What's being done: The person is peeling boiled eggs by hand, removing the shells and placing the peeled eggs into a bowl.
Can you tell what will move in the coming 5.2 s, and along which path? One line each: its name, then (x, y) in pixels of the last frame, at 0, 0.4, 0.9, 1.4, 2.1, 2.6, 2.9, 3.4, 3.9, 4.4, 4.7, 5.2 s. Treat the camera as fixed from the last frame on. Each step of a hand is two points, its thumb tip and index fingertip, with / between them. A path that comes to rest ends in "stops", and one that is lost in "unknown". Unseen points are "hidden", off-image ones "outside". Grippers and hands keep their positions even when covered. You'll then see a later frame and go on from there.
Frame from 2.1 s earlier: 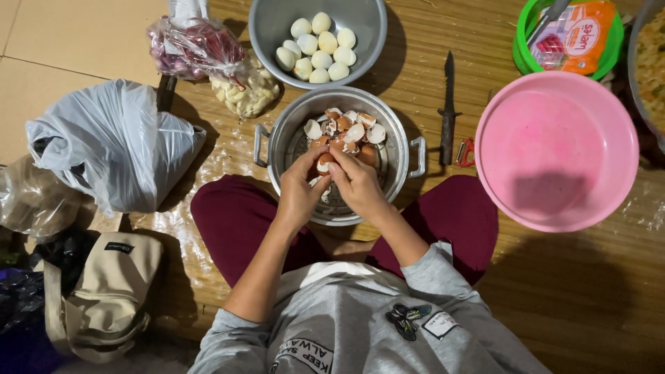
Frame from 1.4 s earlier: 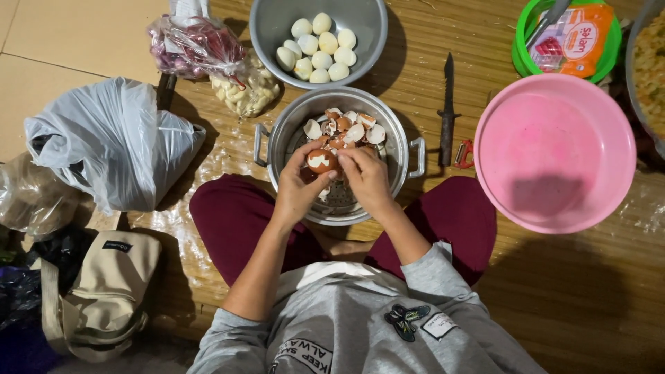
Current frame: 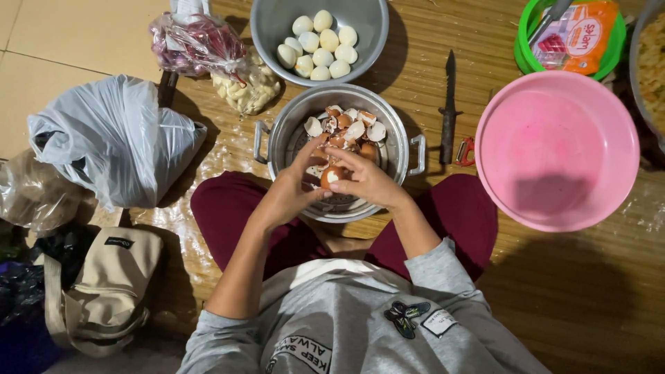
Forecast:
boiled egg: (335, 178) (330, 171) (333, 152) (324, 159) (323, 165) (328, 162) (328, 166) (327, 167) (323, 164) (328, 169) (325, 171) (317, 166)
left hand: (332, 192)/(319, 134) (288, 153)/(281, 137) (331, 179)/(313, 139) (331, 176)/(320, 132) (329, 179)/(325, 150) (334, 175)/(328, 143) (334, 179)/(331, 149) (330, 177)/(326, 146) (334, 174)/(321, 139) (338, 189)/(330, 153) (331, 190)/(330, 152) (329, 180)/(321, 151)
right hand: (331, 187)/(325, 149) (323, 177)/(324, 157) (334, 155)/(340, 137) (327, 168)/(325, 146) (339, 160)/(334, 151) (335, 164)/(332, 146) (334, 170)/(331, 148) (341, 161)/(332, 147) (347, 160)/(338, 132) (337, 167)/(328, 151) (336, 167)/(326, 155) (347, 159)/(346, 161)

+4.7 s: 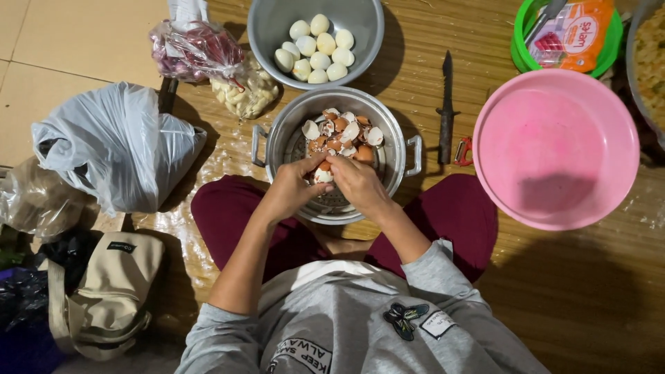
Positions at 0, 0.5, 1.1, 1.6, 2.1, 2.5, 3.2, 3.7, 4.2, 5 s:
left hand: (329, 191)/(328, 154) (327, 181)/(319, 153) (322, 178)/(319, 162) (326, 183)/(326, 161) (331, 178)/(322, 147) (330, 178)/(320, 147) (338, 182)/(330, 145) (330, 187)/(327, 147) (329, 187)/(328, 149) (330, 182)/(312, 133)
right hand: (335, 169)/(325, 156) (345, 161)/(344, 163) (333, 169)/(322, 162) (341, 161)/(339, 157) (345, 156)/(340, 146) (327, 168)/(325, 150) (349, 168)/(340, 146) (328, 166)/(327, 147) (337, 161)/(328, 149) (330, 167)/(326, 152)

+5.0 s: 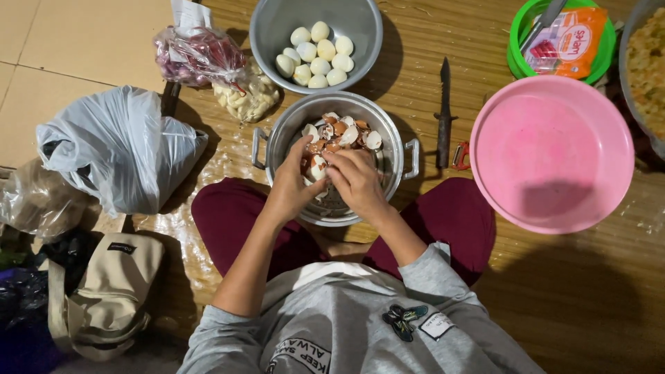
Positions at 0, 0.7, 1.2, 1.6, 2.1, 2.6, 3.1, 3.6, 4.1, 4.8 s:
left hand: (329, 184)/(311, 136) (331, 189)/(324, 159) (327, 182)/(322, 149) (332, 183)/(325, 150) (327, 186)/(319, 151) (333, 180)/(329, 150) (337, 181)/(337, 158) (329, 180)/(317, 149) (321, 168)/(312, 141) (323, 170)/(312, 142)
right hand: (329, 169)/(324, 154) (330, 165)/(334, 170) (323, 172)/(325, 156) (331, 166)/(328, 150) (337, 160)/(333, 154) (333, 162)/(329, 157) (336, 166)/(330, 159) (345, 163)/(333, 152) (346, 154)/(339, 149) (328, 167)/(328, 153)

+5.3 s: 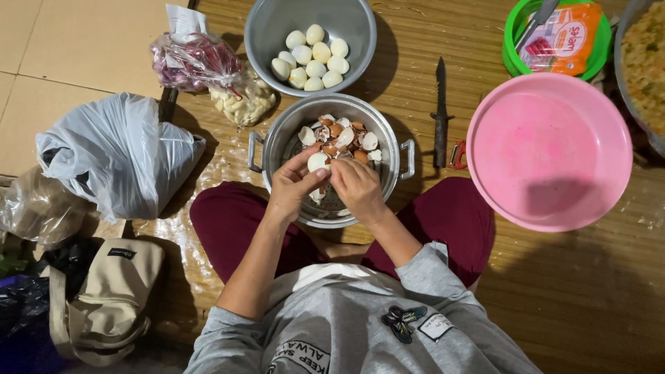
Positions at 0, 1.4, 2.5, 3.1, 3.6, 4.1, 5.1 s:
boiled egg: (319, 163) (318, 162) (319, 167) (316, 166) (306, 155) (319, 158) (316, 168)
left hand: (325, 170)/(314, 148) (327, 170)/(317, 146) (329, 180)/(316, 147) (320, 167)/(311, 151) (301, 154)/(296, 141) (321, 166)/(312, 144) (324, 173)/(322, 153)
right hand: (332, 166)/(331, 160) (346, 163)/(344, 148) (333, 167)/(328, 157) (338, 164)/(331, 157) (343, 157)/(341, 142) (331, 164)/(332, 157) (326, 169)/(329, 152)

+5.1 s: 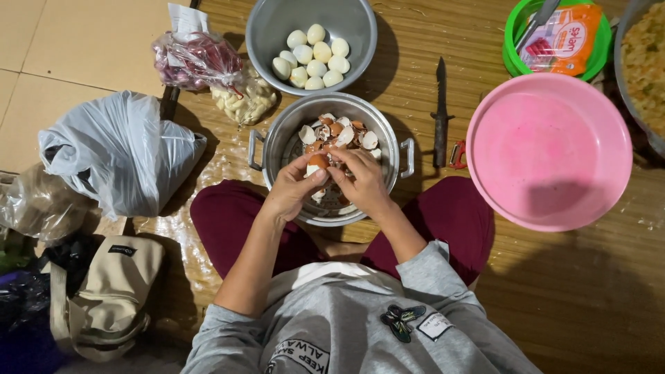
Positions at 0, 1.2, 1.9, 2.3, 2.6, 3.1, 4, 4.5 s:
boiled egg: (317, 166) (323, 177) (326, 178) (318, 173) (320, 175) (295, 167) (289, 122) (306, 77)
left hand: (325, 171)/(323, 152) (323, 190)/(304, 124) (325, 192)/(309, 127) (312, 185)/(307, 124) (317, 190)/(309, 124) (280, 161)/(305, 134) (287, 100)/(283, 74) (310, 78)/(295, 42)
right hand: (327, 167)/(329, 150) (351, 147)/(352, 140) (344, 155)/(344, 157) (330, 173)/(325, 167) (332, 166)/(329, 167) (350, 159)/(348, 151) (344, 159)/(340, 156) (367, 161)/(360, 142)

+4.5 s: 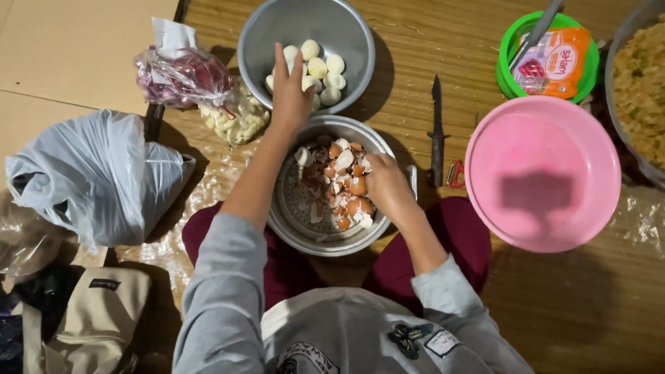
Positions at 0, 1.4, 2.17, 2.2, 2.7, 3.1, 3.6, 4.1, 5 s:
boiled egg: (306, 85) (296, 77) stops
brown boiled egg: (357, 186) (337, 175) (337, 182) (337, 180) (327, 192) (334, 172) (332, 175) stops
metal steamer pot with two handles: (334, 185) (323, 154) (328, 161) (329, 159) (329, 163) (330, 168) stops
left hand: (315, 88)/(300, 51) (259, 155)/(259, 139) (259, 164)/(268, 146) (259, 163)/(269, 146) (261, 167)/(267, 149) (331, 198)/(304, 158) (347, 194)/(332, 158) (340, 197)/(335, 159) (341, 192)/(336, 157)
right hand: (376, 177)/(368, 157) (342, 156)/(327, 157) (322, 198)/(341, 175) (323, 188)/(347, 167) (319, 186)/(326, 181) (344, 150)/(328, 165) (348, 168)/(339, 158) (340, 179)/(335, 162) (337, 181)/(333, 160)

